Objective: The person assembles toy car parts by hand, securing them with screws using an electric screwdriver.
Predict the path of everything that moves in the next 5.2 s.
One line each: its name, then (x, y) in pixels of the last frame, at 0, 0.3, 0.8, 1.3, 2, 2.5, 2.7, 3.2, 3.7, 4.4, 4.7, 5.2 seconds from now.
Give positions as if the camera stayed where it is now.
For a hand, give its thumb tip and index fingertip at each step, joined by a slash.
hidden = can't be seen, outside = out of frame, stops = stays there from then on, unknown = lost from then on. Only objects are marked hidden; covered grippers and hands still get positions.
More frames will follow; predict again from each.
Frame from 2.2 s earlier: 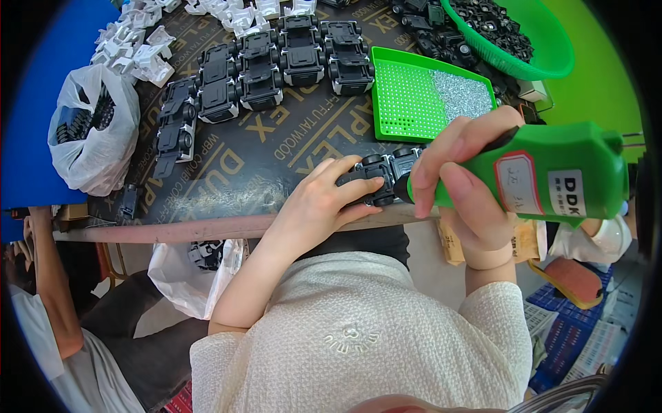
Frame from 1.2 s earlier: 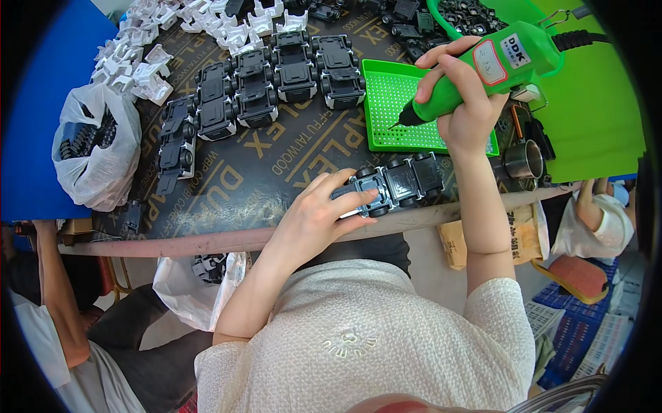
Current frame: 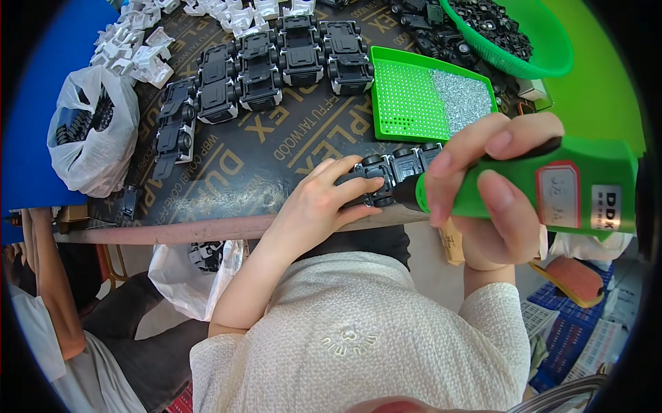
green electric screwdriver: (528, 186) (516, 189) (554, 163) (550, 178) (548, 173) (549, 171) (559, 180) (572, 202) (562, 172) (573, 159) (531, 95) (519, 88)
black and white toy car: (395, 173) (395, 173) (395, 173) (409, 159) (432, 150) (427, 152) (427, 155) (400, 169) (191, 258) hidden hidden hidden
black and white toy car: (176, 122) (176, 122) (176, 122) (176, 122) (176, 122) (176, 122) (176, 122) (176, 122) (176, 122) (175, 123) (198, 172) (377, 180)
left hand: (372, 212)/(377, 183) (372, 213)/(376, 184) (372, 218)/(378, 187) (368, 229)/(379, 191) (387, 209)/(400, 179) (400, 196)/(410, 154) (408, 197)/(418, 162) (387, 203)/(408, 174) (202, 268)/(192, 260) (192, 142)/(167, 99) (197, 201)/(199, 147) (364, 214)/(398, 169)
right hand: (498, 184)/(508, 135) (430, 188)/(454, 150) (586, 165)/(582, 128) (572, 172)/(571, 144) (550, 156)/(552, 136) (548, 155)/(550, 136) (562, 164)/(566, 145) (575, 182)/(581, 167) (564, 154)/(568, 137) (575, 136)/(579, 116) (521, 73)/(519, 62) (496, 65)/(489, 62)

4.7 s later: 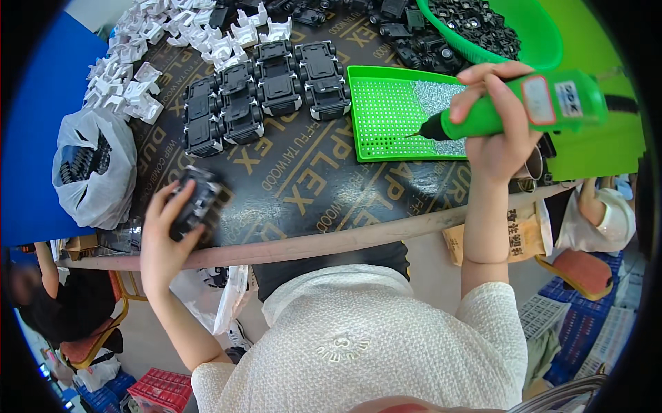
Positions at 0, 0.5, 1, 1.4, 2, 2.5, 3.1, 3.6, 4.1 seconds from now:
green electric screwdriver: (512, 105) (498, 97) (505, 103) (514, 175) (539, 173) (499, 105) (494, 106) (520, 182) (493, 156)
black and white toy car: (194, 204) (361, 203) (369, 202) stops
left hand: (196, 230)/(193, 182) (351, 235)/(380, 190) (374, 244)/(389, 198) (377, 228)/(388, 195) stops
right hand: (499, 82)/(496, 69) (472, 75)/(464, 73) (493, 87)/(485, 73) (509, 156)/(505, 116) (527, 154)/(522, 118) (471, 85)/(468, 74) (465, 85)/(462, 75) (508, 168)/(507, 125) (422, 154)/(437, 134)

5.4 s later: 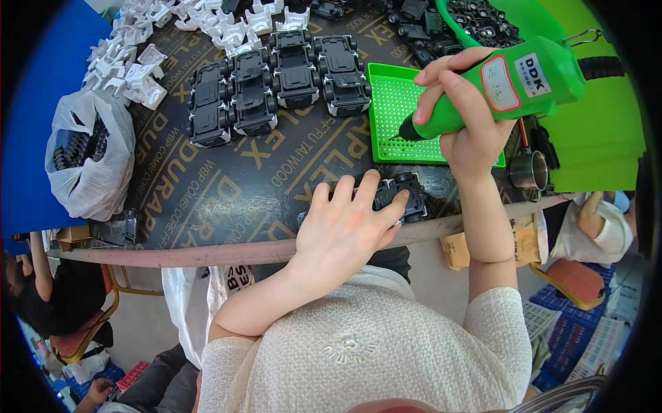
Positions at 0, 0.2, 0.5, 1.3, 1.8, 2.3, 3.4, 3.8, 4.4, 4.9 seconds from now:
green electric screwdriver: (492, 91) (529, 118) (550, 221) (560, 210) (533, 205) (559, 198) (540, 224) (520, 219) (561, 202) (549, 234)
left hand: (389, 227)/(402, 196) (388, 226)/(401, 197) (388, 221)/(400, 195) (389, 223)/(400, 197) (387, 222)/(398, 194) (388, 222)/(403, 194) (387, 223)/(398, 194) (387, 223)/(398, 195) (383, 225)/(395, 198) (367, 226)/(389, 199)
right hand: (449, 74)/(447, 69) (518, 106)/(506, 67) (551, 216)/(557, 173) (564, 211)/(570, 172) (496, 196)/(505, 165) (557, 185)/(557, 149) (557, 231)/(568, 182) (478, 216)/(496, 182) (589, 200)/(596, 166) (573, 244)/(584, 209)

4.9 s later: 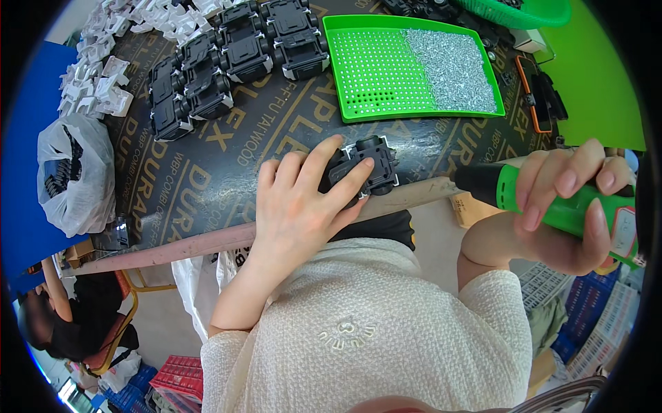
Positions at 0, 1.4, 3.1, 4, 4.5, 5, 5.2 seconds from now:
green electric screwdriver: (564, 206) (523, 63) (528, 136) (489, 42) (547, 79) (520, 145) (498, 132)
black and white toy car: (353, 173) (345, 173) (372, 169) (377, 167) stops
left hand: (350, 196)/(368, 164) (336, 206)/(341, 170) (367, 198)/(377, 167) (368, 199)/(379, 168) (370, 198)/(384, 168) (370, 198)/(378, 170) unknown
right hand: (594, 222)/(608, 177) (504, 41)/(493, 14) (456, 116)/(462, 72) (455, 25)/outside (547, 62)/outside (418, 128)/(436, 80) (389, 133)/(412, 91)

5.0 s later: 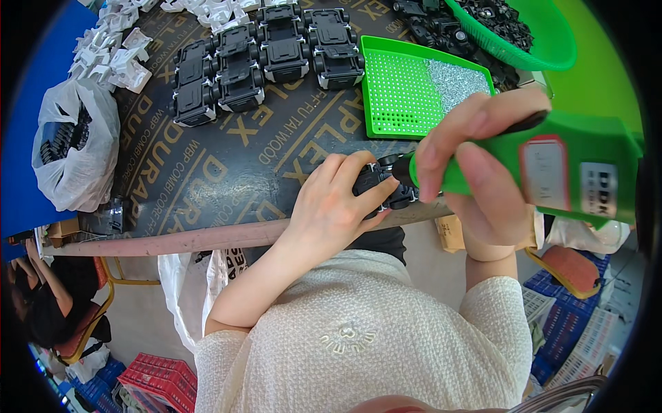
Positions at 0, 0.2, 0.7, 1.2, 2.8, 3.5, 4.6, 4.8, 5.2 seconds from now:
green electric screwdriver: (533, 168) (518, 158) (507, 84) (504, 84) (519, 94) (543, 222) (512, 276) (496, 287) (554, 256)
right hand: (462, 149)/(479, 115) (438, 149)/(459, 120) (485, 61)/(477, 50) (476, 65)/(466, 42) (498, 68)/(494, 54) (539, 230)/(560, 179) (476, 269)/(503, 216) (449, 278)/(481, 226) (574, 255)/(593, 216)

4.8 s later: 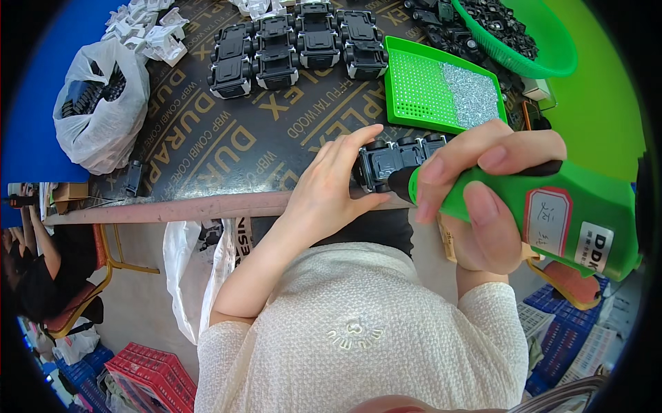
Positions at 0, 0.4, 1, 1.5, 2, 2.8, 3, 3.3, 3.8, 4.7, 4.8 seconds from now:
green electric screwdriver: (522, 204) (564, 206) (566, 214) (536, 176) (533, 170) (532, 166) (534, 164) (535, 161) (521, 72) (499, 57) (500, 57)
left hand: (382, 197)/(377, 128) (377, 188)/(363, 132) (406, 191)/(408, 166) (367, 171)/(344, 175) (363, 173)/(334, 178) (356, 165)/(342, 159) (357, 166)/(349, 169) (351, 161)/(340, 156) (368, 205)/(374, 168) (387, 203)/(387, 169) (389, 202)/(390, 168)
right hand: (482, 199)/(501, 152) (582, 206)/(592, 164) (584, 216)/(598, 181) (521, 161)/(531, 122) (513, 150)/(519, 111) (513, 145)/(515, 108) (511, 142)/(515, 106) (508, 140)/(514, 100) (509, 54)/(501, 29) (477, 42)/(466, 30) (477, 40)/(465, 28)

